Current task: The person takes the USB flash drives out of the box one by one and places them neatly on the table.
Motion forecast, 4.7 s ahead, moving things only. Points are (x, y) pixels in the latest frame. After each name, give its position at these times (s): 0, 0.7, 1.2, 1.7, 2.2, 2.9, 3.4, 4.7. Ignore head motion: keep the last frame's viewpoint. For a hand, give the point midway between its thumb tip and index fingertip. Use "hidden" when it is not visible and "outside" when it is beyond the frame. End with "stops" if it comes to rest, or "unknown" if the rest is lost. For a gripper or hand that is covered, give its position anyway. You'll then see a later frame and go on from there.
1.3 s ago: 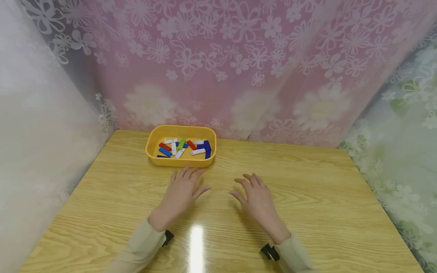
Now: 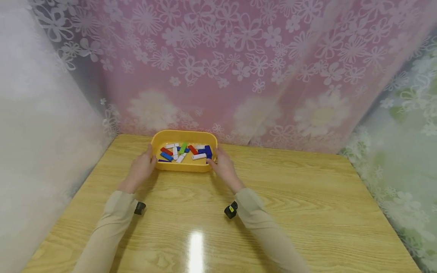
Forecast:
yellow plastic box: (184, 151) (186, 151) (194, 152) (202, 152) (211, 153) (226, 155) (229, 156) (229, 165)
left hand: (158, 150) (160, 150) (168, 151) (177, 151) (187, 152) (202, 153) (205, 153) (204, 162)
right hand: (215, 153) (218, 152) (226, 153) (234, 154) (244, 156) (259, 158) (263, 159) (266, 170)

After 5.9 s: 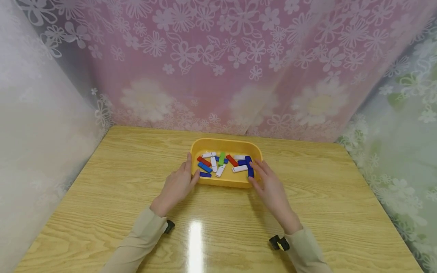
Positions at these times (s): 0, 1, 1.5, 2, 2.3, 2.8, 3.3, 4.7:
green USB flash drive: (222, 159) (222, 159) (222, 159) (222, 159) (222, 159) (223, 157) (213, 158) (176, 200)
left hand: (200, 162) (200, 162) (211, 152) (226, 154) (229, 161) (230, 158) (221, 157) (184, 199)
right hand: (254, 171) (244, 182) stops

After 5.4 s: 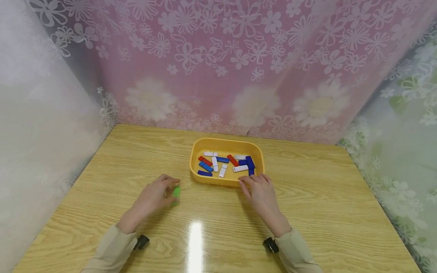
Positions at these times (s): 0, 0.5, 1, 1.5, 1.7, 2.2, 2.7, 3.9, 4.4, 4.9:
white USB flash drive: (215, 164) (215, 164) (215, 164) (216, 162) (216, 157) (213, 148) (183, 164) (183, 196) stops
left hand: (184, 189) (203, 161) (222, 160) (222, 164) (222, 157) (219, 149) (190, 164) (191, 193) (194, 169) (218, 162)

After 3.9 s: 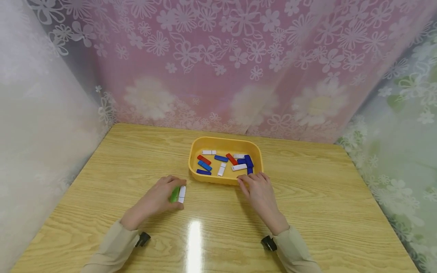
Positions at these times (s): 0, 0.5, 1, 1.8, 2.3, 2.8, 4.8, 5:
dark blue USB flash drive: (203, 172) (203, 172) (203, 172) (208, 172) (210, 164) (206, 165) (192, 197) (192, 197)
left hand: (190, 192) (193, 168) (217, 161) (214, 171) (220, 160) (216, 161) (194, 170) (198, 158)

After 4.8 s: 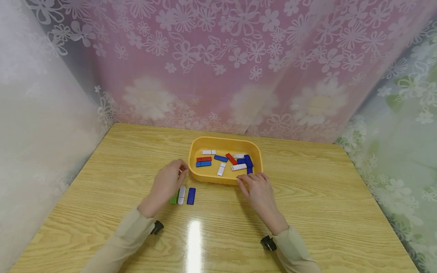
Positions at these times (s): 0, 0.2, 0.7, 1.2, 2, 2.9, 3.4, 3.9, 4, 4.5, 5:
light blue USB flash drive: (203, 164) (203, 164) (203, 164) (211, 165) (206, 189) (200, 198) stops
left hand: (193, 170) (198, 158) (214, 162) (215, 165) (216, 183) (208, 193) (200, 181) (206, 156) (211, 154) (213, 157) (215, 159)

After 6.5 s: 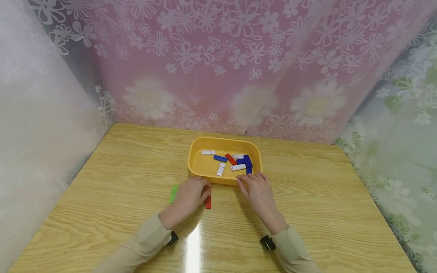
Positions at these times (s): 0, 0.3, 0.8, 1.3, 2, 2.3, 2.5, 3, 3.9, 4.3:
white USB flash drive: (208, 152) (208, 152) (208, 152) (212, 162) (216, 173) (220, 199) stops
left hand: (215, 191) (217, 176) (218, 156) (216, 154) (225, 169) (229, 191) (227, 194) (225, 192) (213, 176) (212, 177)
right hand: (241, 180) (241, 180) (241, 181) (242, 181) (242, 180) (242, 180) (242, 180) (242, 180) (232, 168) (223, 173)

